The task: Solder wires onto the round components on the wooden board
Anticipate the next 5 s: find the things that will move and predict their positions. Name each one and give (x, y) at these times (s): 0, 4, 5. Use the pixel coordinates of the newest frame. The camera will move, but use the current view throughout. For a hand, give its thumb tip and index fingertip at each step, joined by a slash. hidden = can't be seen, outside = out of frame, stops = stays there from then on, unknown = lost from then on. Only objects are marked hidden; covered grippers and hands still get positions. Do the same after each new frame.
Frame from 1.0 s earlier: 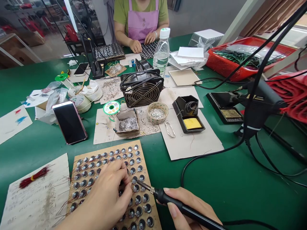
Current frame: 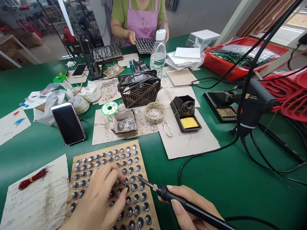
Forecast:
left hand: (123, 187)/(124, 187) (125, 200)/(128, 209) (126, 201)/(127, 209)

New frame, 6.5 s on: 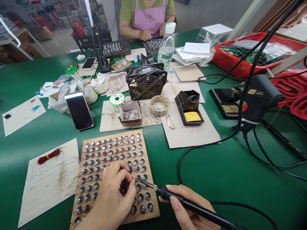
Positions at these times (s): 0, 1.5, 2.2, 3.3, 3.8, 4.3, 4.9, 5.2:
black soldering iron: (186, 204) (187, 203) (193, 206) (190, 211) (189, 210) (190, 210) (190, 210) (192, 211)
left hand: (130, 178)/(129, 186) (130, 179)/(130, 186) (129, 194)/(132, 199) (128, 187)/(128, 195) stops
right hand: (172, 197)/(170, 188) (174, 196)/(172, 188) (178, 199)/(175, 190) (174, 204)/(171, 195) (174, 203)/(170, 195) (174, 203)/(171, 194) (174, 204)/(171, 195) (177, 204)/(174, 195)

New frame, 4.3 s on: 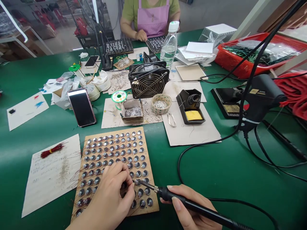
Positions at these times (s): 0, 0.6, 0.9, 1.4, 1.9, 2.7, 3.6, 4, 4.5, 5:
black soldering iron: (189, 204) (189, 204) (191, 205) (198, 210) (203, 214) (205, 223) (198, 220) (200, 219) (207, 223) outside
left hand: (129, 182)/(127, 190) (130, 182)/(128, 190) (130, 181)/(128, 188) (131, 198)/(133, 204) (132, 200)/(134, 204) (131, 197)/(133, 204) (131, 197)/(132, 203) (131, 197)/(133, 203) (131, 206)/(136, 214) (133, 202)/(135, 211)
right hand: (174, 198)/(171, 189) (174, 199)/(171, 189) (176, 198)/(174, 190) (179, 200)/(177, 192) (181, 202)/(177, 193) (185, 211)/(182, 206) (177, 208)/(174, 202) (182, 207)/(178, 201) (186, 209)/(183, 203) (190, 219)/(186, 212)

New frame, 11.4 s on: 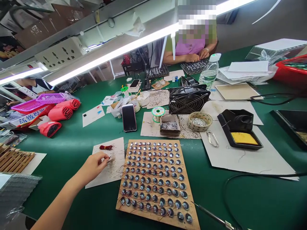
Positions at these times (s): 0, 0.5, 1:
small bunch of loose thin wires: (110, 160) (110, 161) (114, 167)
left hand: (108, 158)/(108, 160) (108, 159)/(107, 161) (171, 221)/(172, 226)

